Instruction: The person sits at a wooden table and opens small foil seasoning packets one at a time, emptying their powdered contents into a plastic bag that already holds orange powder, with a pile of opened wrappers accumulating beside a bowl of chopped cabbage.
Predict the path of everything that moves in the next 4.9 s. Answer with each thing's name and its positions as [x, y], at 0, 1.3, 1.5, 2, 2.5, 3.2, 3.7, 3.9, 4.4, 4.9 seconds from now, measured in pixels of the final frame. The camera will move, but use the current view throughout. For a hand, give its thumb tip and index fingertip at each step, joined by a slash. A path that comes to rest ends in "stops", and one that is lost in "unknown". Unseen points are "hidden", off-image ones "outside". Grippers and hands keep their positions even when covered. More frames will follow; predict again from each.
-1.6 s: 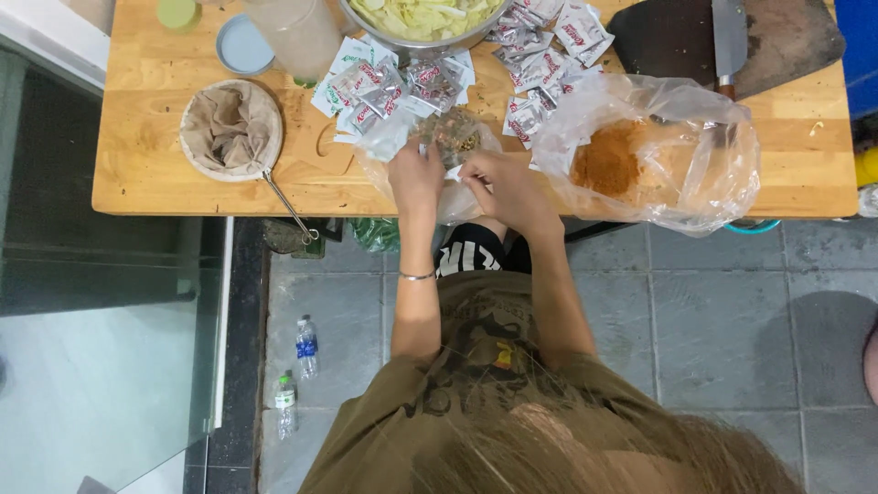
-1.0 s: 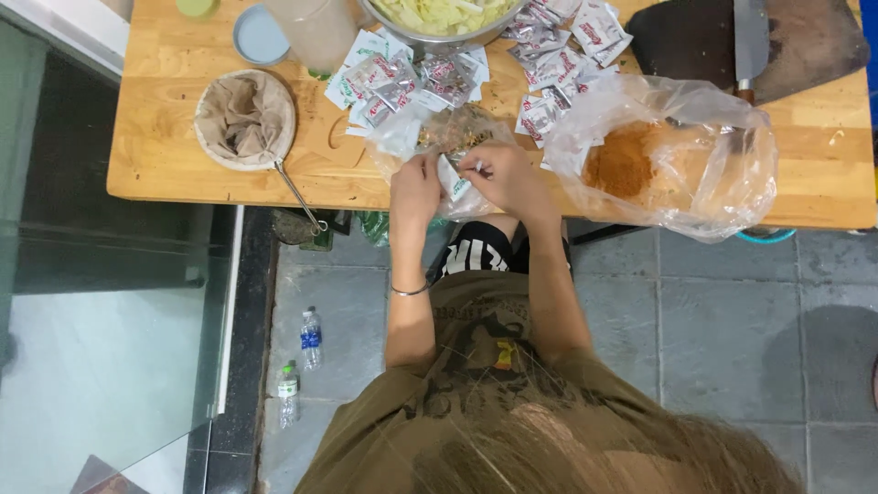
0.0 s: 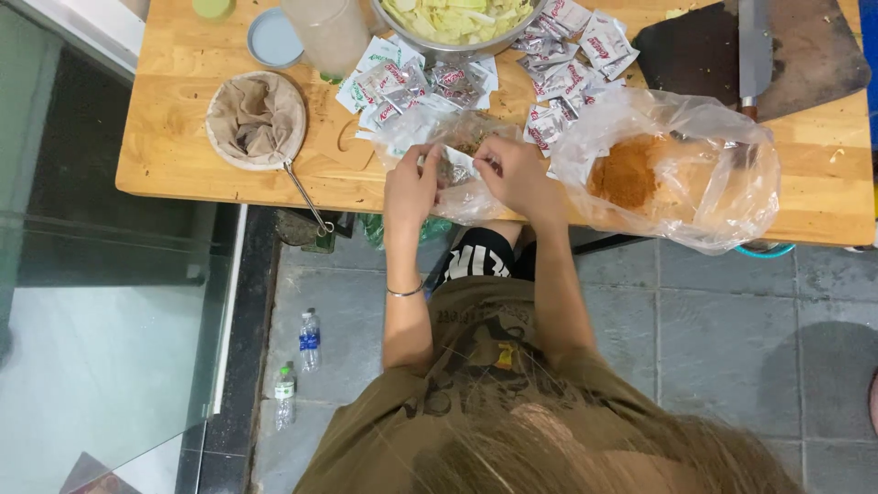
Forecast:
white and green seasoning packet: [457, 165] [434, 107] stops
white and green seasoning packet: hidden hidden hidden hidden hidden hidden hidden [529, 51] [505, 133] [449, 195]
left hand: [436, 148]/[436, 154] [500, 159]/[496, 170] [508, 160]/[504, 169] [504, 158]/[502, 166] [504, 160]/[501, 167] [510, 159]/[506, 167] [505, 159]/[501, 166] [506, 160]/[503, 166] [503, 122]/[489, 102] [452, 170]/[449, 172]
right hand: [477, 159]/[482, 155] [542, 137]/[546, 116] [514, 136]/[503, 115] [503, 120]/[505, 88] [545, 108]/[561, 88] [551, 85]/[556, 48] [528, 85]/[525, 70] [533, 73]/[529, 66] [521, 116]/[526, 116] [461, 180]/[470, 176]

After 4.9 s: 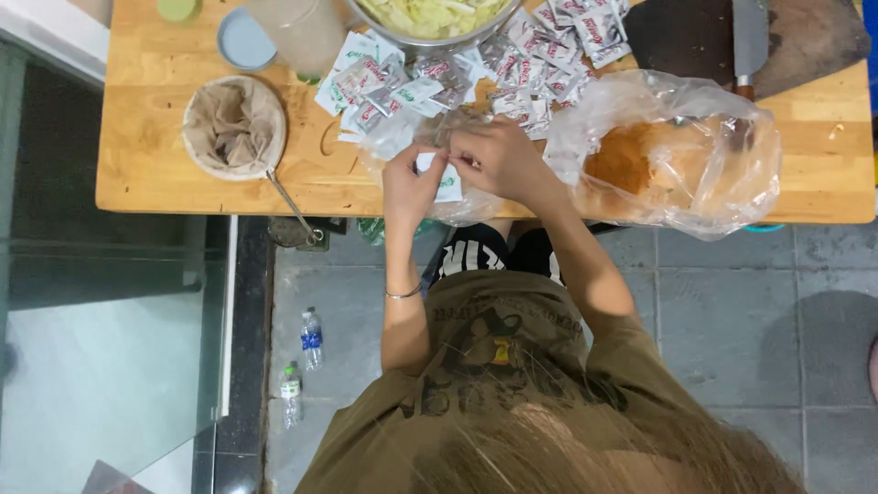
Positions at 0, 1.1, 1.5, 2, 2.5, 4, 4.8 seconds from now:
white and green seasoning packet: [442, 177] [440, 153] [431, 155] [428, 154] [397, 49] stops
left hand: [443, 151]/[440, 153] [415, 139]/[418, 146] [423, 157]/[417, 147] [429, 160]/[420, 145] [416, 136]/[411, 134] [476, 70]/[468, 53] [489, 98]/[492, 98]
right hand: [453, 161]/[463, 155] [455, 156]/[460, 149] [448, 155]/[451, 145] [444, 156]/[449, 148] [460, 84]/[457, 69] [512, 3]/outside [507, 97]/[511, 72]

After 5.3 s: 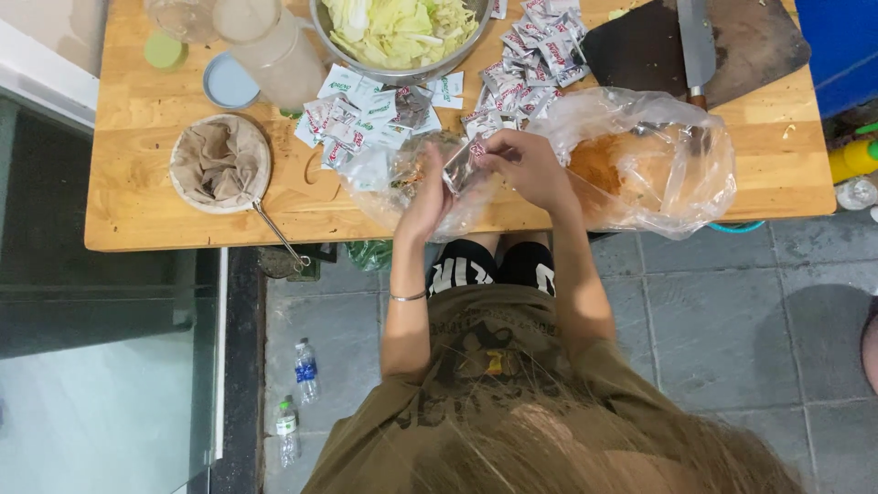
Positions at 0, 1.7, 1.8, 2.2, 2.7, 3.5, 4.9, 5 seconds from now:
silver foil seasoning packet: [464, 165] [558, 104] [515, 124] [513, 108] [481, 135] [459, 155] [625, 161] [619, 158]
left hand: [435, 147]/[477, 154] [420, 138]/[435, 123] [420, 139]/[434, 123] [407, 139]/[423, 122] [393, 135]/[411, 117] [457, 151]/[459, 152] [624, 134]/[611, 138] [614, 129]/[600, 132]
right hand: [482, 160]/[485, 156] [564, 83]/[560, 104] [518, 104]/[526, 108] [510, 105]/[506, 98] [485, 100]/[497, 109] [476, 150]/[484, 147] [656, 156]/[667, 157] [658, 156]/[670, 158]

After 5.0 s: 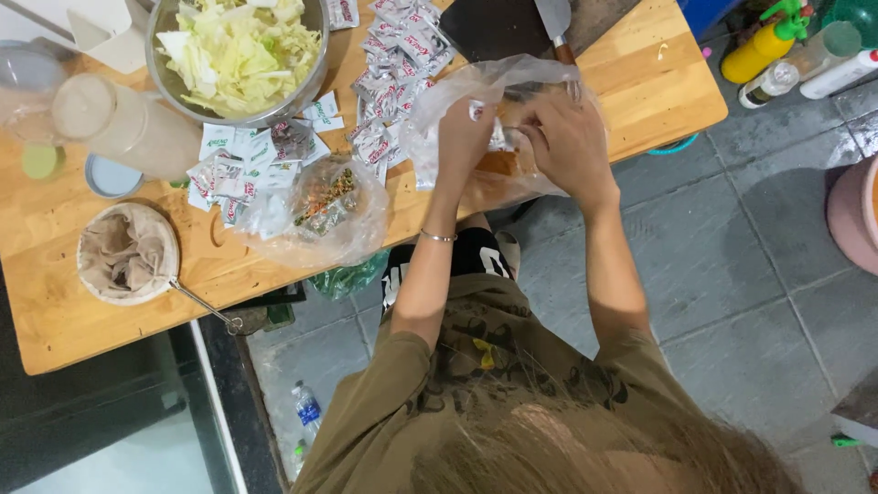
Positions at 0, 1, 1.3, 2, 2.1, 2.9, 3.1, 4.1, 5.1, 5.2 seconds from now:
silver foil seasoning packet: [497, 132] [499, 112] [498, 112] [507, 138] [509, 137] [409, 105] [242, 168] [223, 183] stops
silver foil seasoning packet: hidden hidden hidden hidden hidden hidden [364, 143] [336, 127] [365, 101] [390, 112]
left hand: [490, 103]/[482, 108] [481, 92]/[477, 110] [486, 119]/[481, 92] [492, 139]/[492, 122] [495, 140]/[497, 127] [393, 123]/[400, 124] [237, 158]/[227, 167] [334, 140]/[291, 119] [276, 145]/[274, 120] [277, 146]/[274, 120]
right hand: [518, 124]/[529, 123] [515, 125]/[514, 118] [526, 124]/[523, 114] [514, 138]/[516, 128] [516, 141]/[519, 131] [480, 129]/[481, 92] [371, 130]/[365, 118] [362, 118]/[362, 109] [398, 82]/[400, 79] [396, 90]/[398, 87]

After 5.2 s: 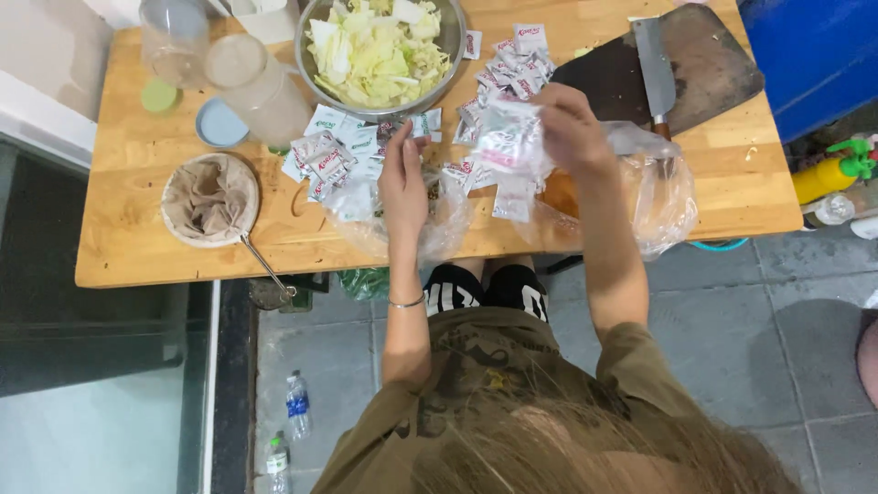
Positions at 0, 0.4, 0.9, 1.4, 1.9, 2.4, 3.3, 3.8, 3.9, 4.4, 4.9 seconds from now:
silver foil seasoning packet: [512, 137] [514, 141] [491, 162] [493, 169] [461, 176] [492, 192] [602, 182] [584, 181] [580, 181] [603, 170] [596, 175]
left hand: [408, 141]/[408, 119] [406, 144]/[407, 124] [404, 149]/[406, 132] [407, 149]/[413, 132] [459, 164]/[461, 163] [499, 176]/[493, 173] [581, 147]/[569, 150] [565, 156]/[559, 158] [563, 158]/[557, 161] [579, 157]/[570, 165] [574, 173]/[586, 159]
right hand: [525, 119]/[526, 117] [513, 122]/[517, 128] [493, 136]/[501, 140] [483, 169]/[488, 167] [476, 168]/[480, 165] [508, 184]/[513, 178] [631, 194]/[635, 192] [584, 202]/[596, 182] [581, 199]/[590, 183] [605, 174]/[610, 172] [598, 175]/[604, 171]

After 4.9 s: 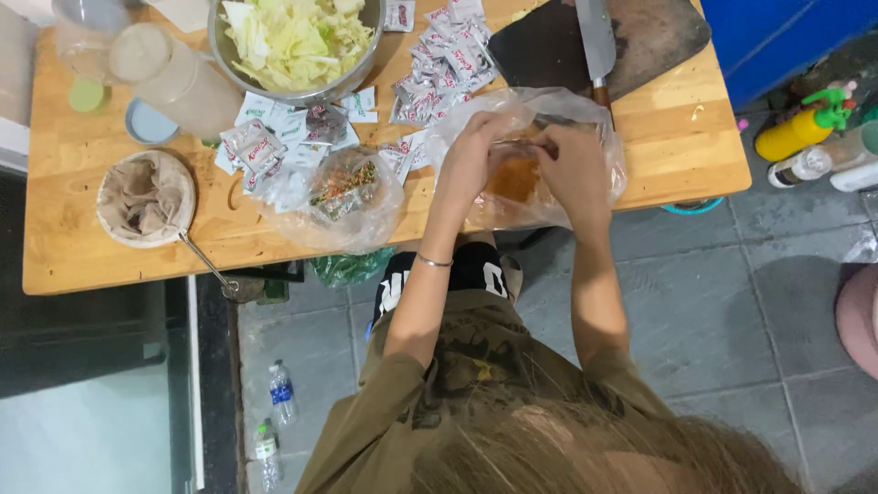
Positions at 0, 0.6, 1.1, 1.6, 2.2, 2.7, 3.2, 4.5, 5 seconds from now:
silver foil seasoning packet: [519, 145] [514, 151] [514, 152] [518, 155] [290, 133] [281, 152] stops
silver foil seasoning packet: hidden hidden [411, 146] [411, 146] [400, 153] [392, 157] [394, 157] [477, 151] [405, 178]
left hand: [502, 145]/[512, 130] [496, 152]/[500, 136] [498, 152]/[502, 148] [504, 157]/[504, 151] [284, 133]/[271, 138] [317, 147]/[311, 135] [359, 149]/[352, 133] [340, 144]/[343, 124] [336, 148]/[336, 127]
right hand: [527, 145]/[533, 140] [514, 157]/[528, 153] [518, 151]/[524, 146] [523, 160]/[532, 150] [388, 164]/[386, 154] [401, 170]/[404, 152] [410, 162]/[411, 151] [436, 145]/[443, 149] [407, 151]/[414, 155]

